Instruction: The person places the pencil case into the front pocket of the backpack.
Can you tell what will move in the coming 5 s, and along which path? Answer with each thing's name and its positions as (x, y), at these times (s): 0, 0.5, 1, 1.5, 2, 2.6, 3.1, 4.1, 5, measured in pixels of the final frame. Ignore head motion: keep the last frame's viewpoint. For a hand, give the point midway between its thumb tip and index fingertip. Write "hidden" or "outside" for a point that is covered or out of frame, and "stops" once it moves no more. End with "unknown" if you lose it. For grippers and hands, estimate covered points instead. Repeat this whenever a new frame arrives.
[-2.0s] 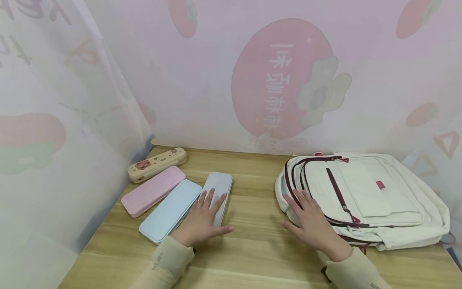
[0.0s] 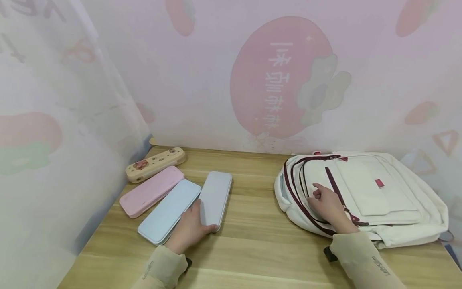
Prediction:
pale gray pencil case: (214, 200) (216, 199) (220, 198) (219, 196) (219, 196) (216, 197) (221, 197) (223, 192) (239, 196)
white backpack with maroon trim: (361, 198) (360, 198) (361, 198) (358, 200) (358, 201) (357, 201) (359, 200) (352, 205) (353, 205)
left hand: (199, 212) (198, 210) (197, 210) (186, 203) (188, 205) (180, 203) (188, 204) (184, 198) (195, 198)
right hand: (301, 190) (303, 191) (304, 192) (303, 193) (302, 194) (308, 189) (311, 187) (314, 184) (316, 184)

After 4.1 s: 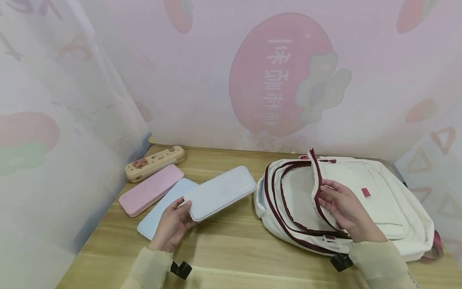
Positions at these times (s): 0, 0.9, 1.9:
pale gray pencil case: (219, 193) (234, 198) (251, 199)
left hand: (182, 197) (193, 197) (212, 194)

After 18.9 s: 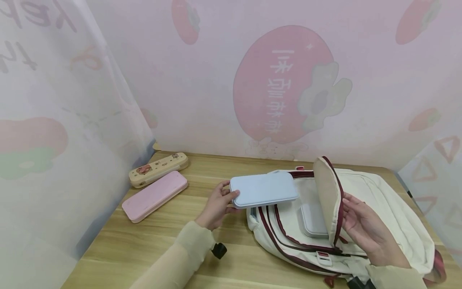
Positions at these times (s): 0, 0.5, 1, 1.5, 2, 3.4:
light blue pencil case: (264, 189) (271, 190) (276, 192) (282, 192) (286, 191) (299, 192)
left hand: (227, 185) (235, 185) (241, 186) (246, 187) (251, 185) (270, 189)

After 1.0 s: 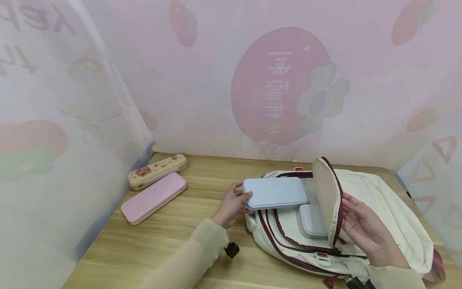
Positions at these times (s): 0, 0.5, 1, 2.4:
light blue pencil case: (276, 193) (282, 193) (286, 192) (298, 193)
left hand: (240, 187) (246, 188) (250, 186) (269, 190)

